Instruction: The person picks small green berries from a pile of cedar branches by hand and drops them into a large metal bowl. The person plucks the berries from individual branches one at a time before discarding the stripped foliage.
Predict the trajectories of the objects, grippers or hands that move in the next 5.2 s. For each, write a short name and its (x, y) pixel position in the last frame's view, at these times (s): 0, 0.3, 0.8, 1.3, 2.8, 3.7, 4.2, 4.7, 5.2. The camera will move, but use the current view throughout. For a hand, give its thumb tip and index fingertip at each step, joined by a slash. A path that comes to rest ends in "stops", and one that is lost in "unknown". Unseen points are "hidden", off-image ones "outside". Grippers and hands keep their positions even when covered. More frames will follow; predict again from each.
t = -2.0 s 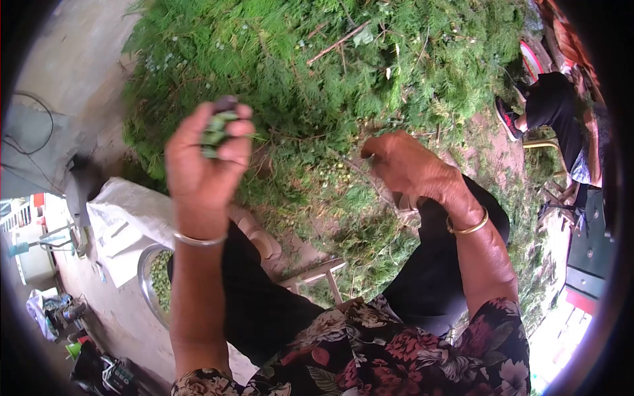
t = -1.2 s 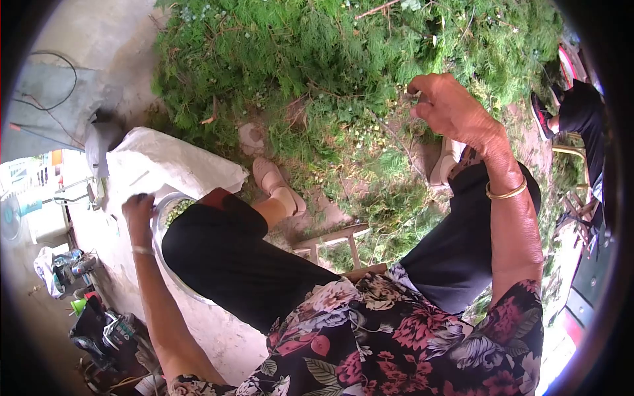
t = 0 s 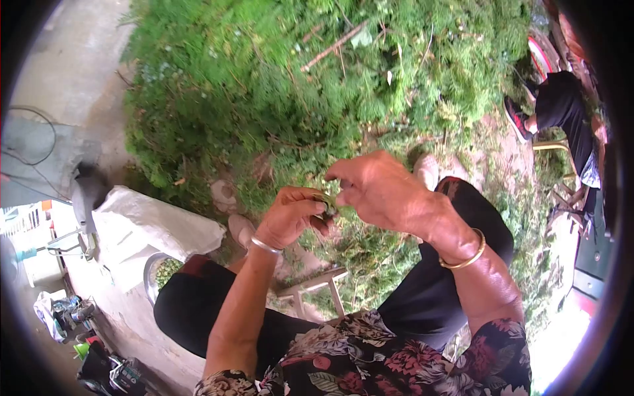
small cedar sprig: (326, 208) (316, 197) (295, 169) (302, 166) (309, 179) (316, 165) hidden hidden hidden
left hand: (320, 203)/(327, 203) (303, 180)/(322, 195) (274, 155)/(292, 168) (275, 157)/(267, 135) (306, 175)/(306, 166) (311, 174)/(315, 180) (119, 203)/(124, 196) (153, 281)/(148, 277) (275, 159)/(274, 152)
right hand: (352, 194)/(349, 185) (326, 195)/(324, 189) (309, 158)/(307, 156) (313, 157)/(315, 155) (319, 157)/(314, 161) (332, 149)/(330, 157) (346, 271)/(340, 266) (348, 187)/(351, 176) (379, 154)/(381, 146)

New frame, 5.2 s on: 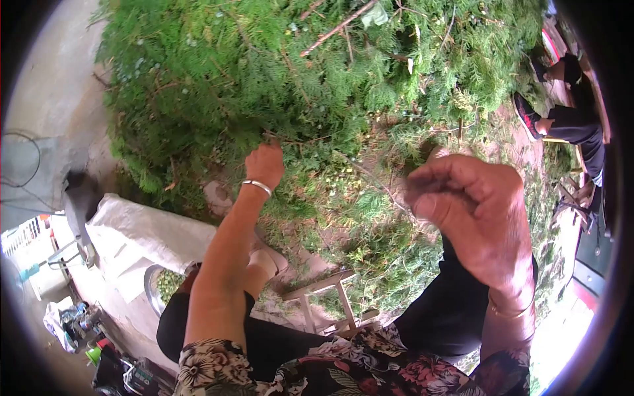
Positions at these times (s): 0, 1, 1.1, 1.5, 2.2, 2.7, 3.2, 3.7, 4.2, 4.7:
forked cedar branch: (300, 145) hidden outside hidden (431, 312) (403, 391) outside (512, 187) (497, 232) (471, 277)
left hand: (272, 160)/(271, 152) (271, 272)/(289, 242) (242, 239)/(247, 180) (282, 203)/(281, 182) (194, 182)/(212, 159) (160, 227)/(231, 194) (194, 177)/(195, 186) (194, 174)/(223, 189) (363, 242)/(366, 225) (337, 223)/(319, 231)
right hand: (424, 199)/(423, 182) (331, 257)/(353, 251) (353, 245)/(397, 262) (341, 245)/(375, 246) (391, 283)/(396, 247) (418, 284)/(384, 189) (396, 296)/(389, 254) (578, 103)/(565, 169) (563, 97)/(534, 169) (540, 154)/(480, 233)

